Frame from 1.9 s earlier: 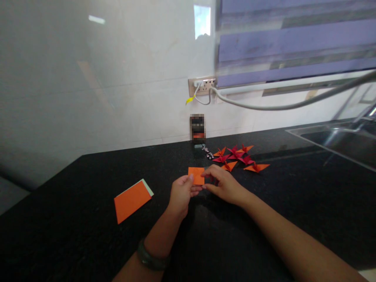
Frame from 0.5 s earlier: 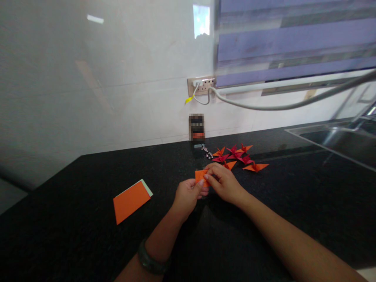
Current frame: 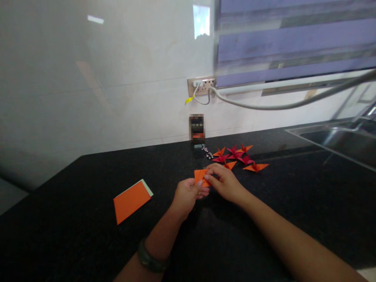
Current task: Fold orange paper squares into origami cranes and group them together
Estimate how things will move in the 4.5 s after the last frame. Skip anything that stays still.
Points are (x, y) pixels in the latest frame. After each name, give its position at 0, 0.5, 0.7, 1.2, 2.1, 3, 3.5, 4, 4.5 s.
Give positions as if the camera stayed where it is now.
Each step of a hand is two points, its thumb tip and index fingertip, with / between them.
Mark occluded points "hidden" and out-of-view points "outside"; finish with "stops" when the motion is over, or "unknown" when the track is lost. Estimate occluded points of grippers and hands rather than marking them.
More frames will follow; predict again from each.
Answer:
left hand: (205, 180)/(207, 184) (203, 181)/(204, 182) (204, 183)/(206, 185) (206, 183)/(208, 187) (205, 182)/(208, 186) (199, 177)/(200, 181) (198, 177)/(199, 182) (195, 175)/(196, 179) (193, 173)/(194, 177)
right hand: (207, 176)/(209, 180) (207, 174)/(206, 176) (206, 175)/(205, 168) (208, 169)/(213, 180) (204, 177)/(204, 176) (203, 185)/(204, 183) (206, 190)/(200, 185) (206, 182)/(204, 175) (204, 182)/(204, 178)

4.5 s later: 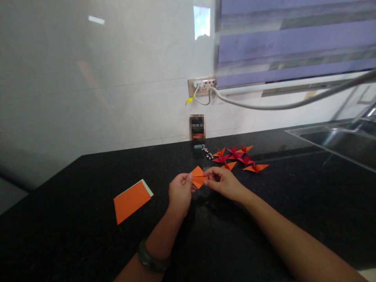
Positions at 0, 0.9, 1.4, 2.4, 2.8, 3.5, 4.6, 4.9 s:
left hand: (194, 174)/(194, 178) (194, 174)/(194, 180) (191, 173)/(192, 178) (200, 176)/(198, 178) (204, 181)/(201, 182) (198, 175)/(198, 176) (201, 176)/(201, 173) (202, 178)/(199, 176)
right hand: (204, 182)/(204, 178) (204, 186)/(205, 189) (204, 186)/(212, 189) (203, 180)/(206, 185) (205, 175)/(205, 177) (204, 180)/(205, 176) (202, 188)/(199, 188) (206, 175)/(205, 169)

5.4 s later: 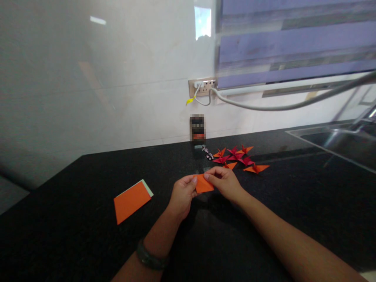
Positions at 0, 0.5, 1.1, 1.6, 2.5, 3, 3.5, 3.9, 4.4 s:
folded orange origami paper: (203, 183) (203, 185) (202, 187) (202, 189) (201, 187) (202, 188) (205, 192) (204, 189) (202, 189)
left hand: (201, 178)/(204, 177) (202, 180)/(203, 178) (201, 178)/(204, 181) (201, 176)/(203, 181) (196, 174)/(199, 181) (196, 173)/(201, 182) (202, 178)/(207, 185) (203, 180)/(205, 181) (202, 179)/(202, 181)
right hand: (204, 176)/(206, 178) (205, 177)/(201, 176) (210, 183)/(199, 185) (209, 184)/(199, 186) (204, 183)/(202, 184) (205, 182)/(203, 185) (202, 184)/(202, 189) (204, 178)/(204, 185) (205, 181)/(206, 188)

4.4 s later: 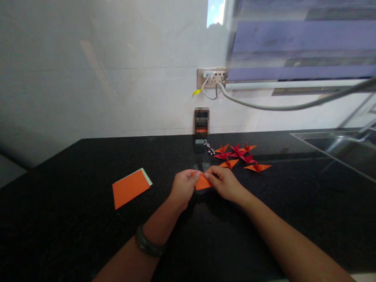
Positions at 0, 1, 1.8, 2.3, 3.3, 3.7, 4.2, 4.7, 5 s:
folded orange origami paper: (203, 182) (202, 178) (201, 171) (204, 169) (203, 170) (208, 171) (210, 169) (213, 171) (206, 173)
left hand: (203, 172)/(203, 174) (202, 172)/(204, 174) (200, 170)/(203, 168) (206, 171)/(208, 171) (203, 175)/(206, 181) (204, 177)/(207, 184) (205, 176)/(206, 181) (209, 182)/(210, 185) (205, 175)/(205, 177)
right hand: (206, 175)/(207, 181) (208, 176)/(204, 171) (206, 177)/(202, 177) (209, 171)/(206, 175) (207, 172)/(207, 170) (202, 174)/(206, 177) (206, 169)/(210, 174) (209, 169)/(214, 174) (206, 170)/(208, 173)

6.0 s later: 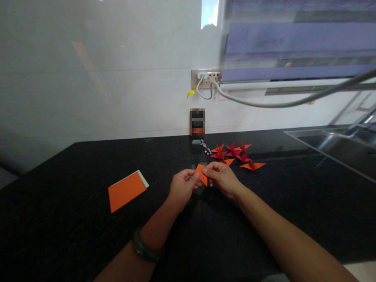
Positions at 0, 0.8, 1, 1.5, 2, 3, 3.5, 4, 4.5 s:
left hand: (200, 174)/(201, 175) (199, 177)/(196, 175) (200, 175)/(197, 173) (201, 174)/(200, 179) (201, 175)/(201, 179) (203, 177)/(203, 178) (203, 181)/(202, 183) (201, 174)/(201, 180) (202, 174)/(204, 176)
right hand: (201, 170)/(207, 174) (202, 175)/(203, 175) (203, 174)/(204, 175) (202, 175)/(199, 176) (200, 174)/(203, 177) (201, 172)/(205, 177) (198, 174)/(203, 178) (204, 165)/(200, 166) (202, 170)/(204, 173)

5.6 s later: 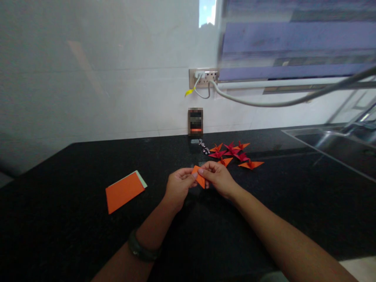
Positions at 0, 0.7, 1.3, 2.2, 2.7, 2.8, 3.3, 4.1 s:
left hand: (200, 173)/(198, 172) (198, 174)/(195, 171) (197, 171)/(198, 171) (199, 174)/(197, 175) (199, 174)/(197, 178) (198, 173)/(197, 176) (202, 176)/(201, 181) (202, 178)/(203, 185)

